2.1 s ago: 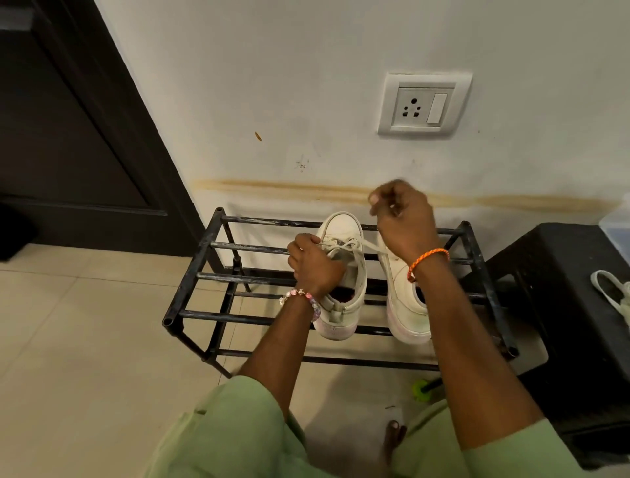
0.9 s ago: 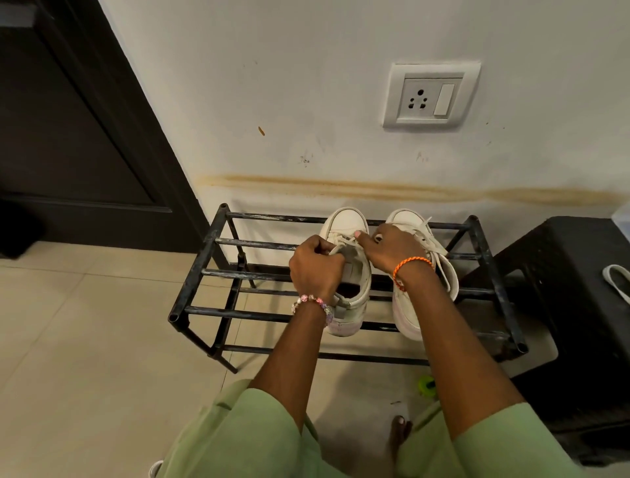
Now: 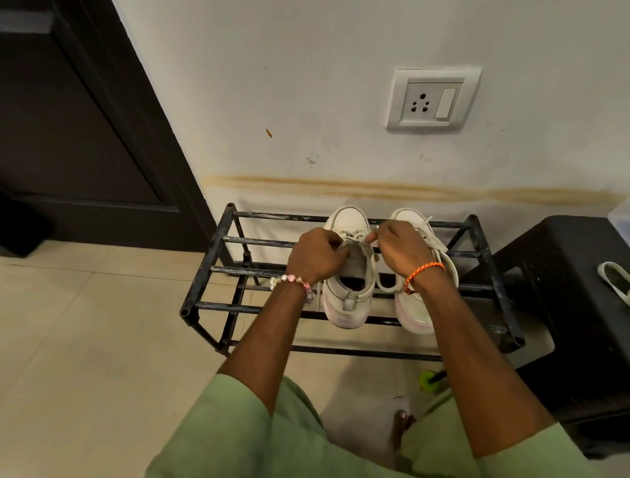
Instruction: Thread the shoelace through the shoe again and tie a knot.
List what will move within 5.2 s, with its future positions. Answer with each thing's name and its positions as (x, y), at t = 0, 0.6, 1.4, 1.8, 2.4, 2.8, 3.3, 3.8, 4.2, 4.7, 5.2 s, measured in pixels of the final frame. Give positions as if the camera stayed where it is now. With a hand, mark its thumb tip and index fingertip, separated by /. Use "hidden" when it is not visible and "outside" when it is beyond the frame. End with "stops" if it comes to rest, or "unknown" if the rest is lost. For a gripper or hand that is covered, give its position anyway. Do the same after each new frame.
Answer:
white shoelace: (358, 239) (346, 234) (336, 237) (340, 234) (331, 227) (341, 236) (341, 235) (344, 237) (346, 235) (339, 238) (333, 223)
left hand: (352, 241)/(344, 244) (333, 248)/(337, 245) (332, 243)/(336, 243) (334, 237)/(336, 241) (293, 179)/(306, 177) (333, 233)/(337, 222) (335, 220)/(339, 225) (342, 230)/(333, 242) (342, 238)/(343, 241) (330, 245)/(333, 243) (317, 187)/(326, 178)
right hand: (384, 227)/(373, 243) (360, 229)/(355, 227) (348, 240)/(345, 233) (344, 241)/(355, 225) (370, 261)/(375, 245) (361, 261)/(368, 253) (360, 259)/(368, 252) (361, 259)/(370, 253) (364, 260)/(374, 254) (360, 259)/(368, 250) (352, 234)/(358, 233)

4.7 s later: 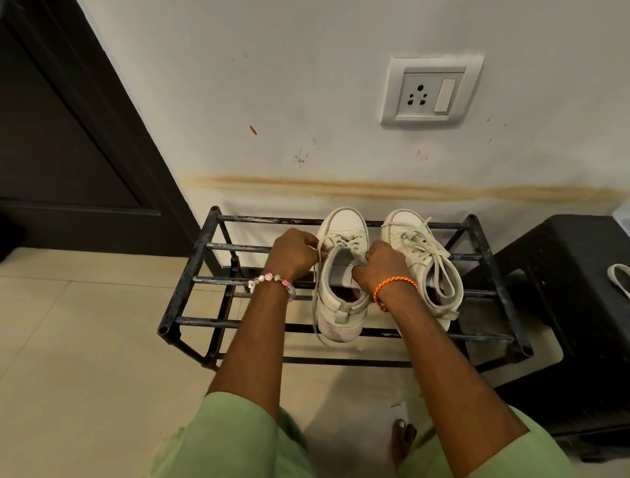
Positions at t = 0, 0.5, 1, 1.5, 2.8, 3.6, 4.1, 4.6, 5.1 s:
white shoelace: (332, 243) (325, 228) (315, 218) (324, 235) (360, 245) (361, 244) (356, 240) (355, 245) (348, 243)
left hand: (323, 252)/(325, 248) (306, 189)/(317, 179) (283, 180)/(284, 164) (259, 203)/(235, 208) (358, 245)/(353, 244) (362, 246)/(359, 244) (344, 267)/(317, 234) (352, 268)/(302, 250) (367, 270)/(314, 258)
right hand: (355, 266)/(364, 255) (346, 240)/(353, 239) (361, 197)/(353, 202) (389, 226)/(393, 232) (368, 255)/(366, 251) (364, 251)/(365, 250) (386, 227)/(378, 227) (397, 210)/(391, 211) (371, 237)/(366, 239)

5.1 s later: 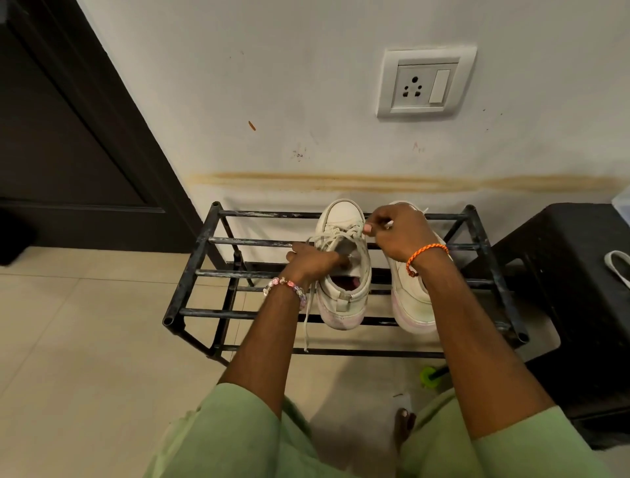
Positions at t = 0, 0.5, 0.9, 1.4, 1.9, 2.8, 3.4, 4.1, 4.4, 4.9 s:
white shoelace: (345, 235) (354, 235) (348, 235) (355, 235) (362, 233) (350, 231) (335, 234) (339, 234) (327, 224) (338, 237)
left hand: (363, 260)/(314, 250) (357, 252)/(321, 242) (332, 235)/(330, 243) (329, 234)/(327, 243) (330, 227)/(326, 243) (346, 235)/(340, 239) (332, 238)/(334, 241) (322, 231)/(326, 236) (282, 183)/(287, 177) (331, 245)/(330, 243)
right hand: (367, 227)/(362, 230) (388, 204)/(393, 216) (367, 238)/(363, 240) (379, 225)/(376, 226) (401, 221)/(396, 222) (360, 232)/(360, 228) (348, 237)/(348, 235) (351, 250)/(365, 229) (365, 264)/(370, 237) (367, 259)/(386, 240)

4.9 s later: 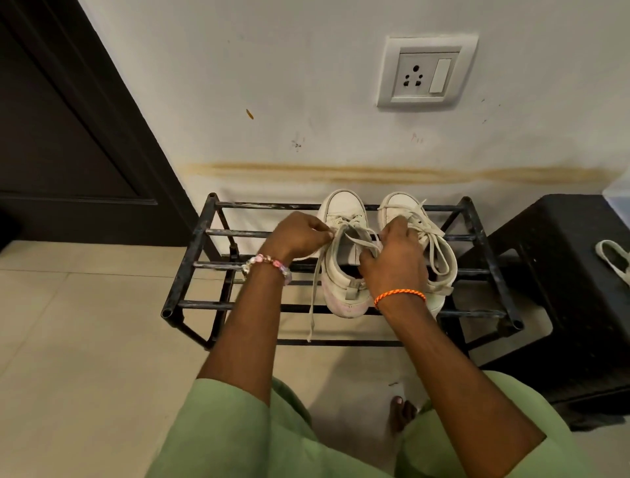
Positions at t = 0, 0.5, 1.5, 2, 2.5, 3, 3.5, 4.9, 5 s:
white shoelace: (339, 228) (338, 225) (342, 224) (336, 230) (327, 222) (323, 214) (330, 214) (361, 226) (361, 225)
left hand: (332, 236)/(330, 234) (328, 191)/(331, 192) (332, 221)/(335, 223) (324, 246)/(323, 255) (328, 192)/(332, 189) (293, 179)/(296, 170) (291, 198)/(272, 192) (357, 226)/(357, 226) (359, 226)/(358, 225)
right hand: (367, 249)/(386, 230) (365, 253)/(393, 223) (362, 247)/(366, 229) (362, 241)/(365, 232) (341, 219)/(341, 217) (353, 187)/(344, 194) (380, 202)/(379, 201) (373, 238)/(370, 240) (374, 238)/(369, 238)

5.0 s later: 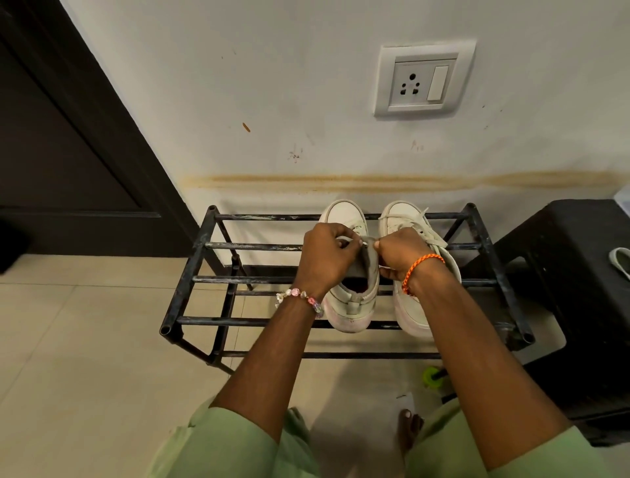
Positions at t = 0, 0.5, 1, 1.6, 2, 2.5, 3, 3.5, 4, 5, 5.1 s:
white shoelace: (360, 237) (358, 240) (357, 237) (370, 232) (350, 237) (367, 229) (352, 236) (353, 236) (351, 235) (345, 192) (352, 183)
left hand: (358, 238)/(357, 237) (368, 239)/(362, 238) (358, 238)/(357, 235) (355, 258)/(322, 222) (355, 253)/(324, 220) (356, 253)/(322, 221) (357, 252)/(337, 243) (355, 250)/(336, 243) (341, 233)/(342, 245) (340, 113)/(359, 123) (353, 69)/(374, 81)
right hand: (374, 249)/(369, 249) (369, 246)/(368, 250) (367, 242)/(364, 246) (414, 154)/(418, 153) (363, 233)/(368, 242) (385, 191)/(382, 199) (366, 233)/(380, 248) (371, 226)/(378, 235) (371, 232)/(374, 239) (418, 134)/(411, 142) (419, 102)/(417, 110)

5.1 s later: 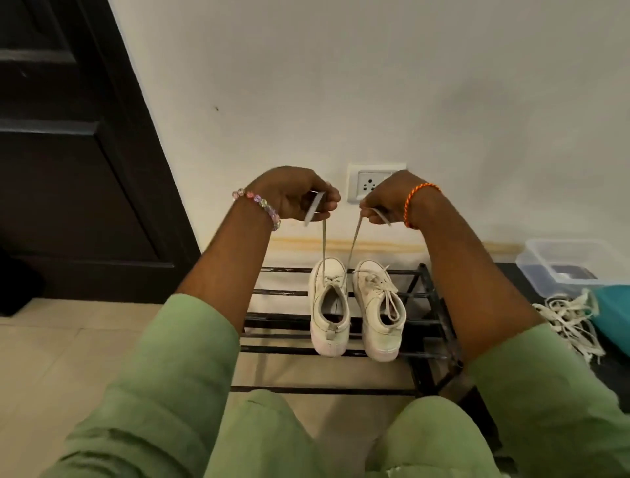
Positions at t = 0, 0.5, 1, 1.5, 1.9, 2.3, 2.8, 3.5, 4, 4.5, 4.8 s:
white shoelace: (326, 246) (346, 231) (342, 229) (347, 219) (340, 218) (334, 217) (332, 217) (333, 238) (330, 269) (330, 283) (329, 283)
left hand: (326, 188)/(336, 196) (351, 169)/(365, 197) (337, 185)/(348, 184) (342, 188)/(360, 197) (345, 185)/(346, 193) (327, 174)/(331, 179) (323, 186)/(329, 183) (278, 229)/(285, 221) (303, 262)/(291, 265) (300, 300)/(285, 285) (323, 284)/(321, 283)
right hand: (362, 205)/(362, 208) (352, 174)/(360, 170) (344, 196)/(355, 198) (363, 171)/(357, 180) (347, 172)/(345, 172) (341, 184)/(341, 186) (332, 180)/(338, 189) (392, 226)/(399, 217) (362, 256)/(379, 263) (365, 286)/(370, 281) (333, 287)/(339, 286)

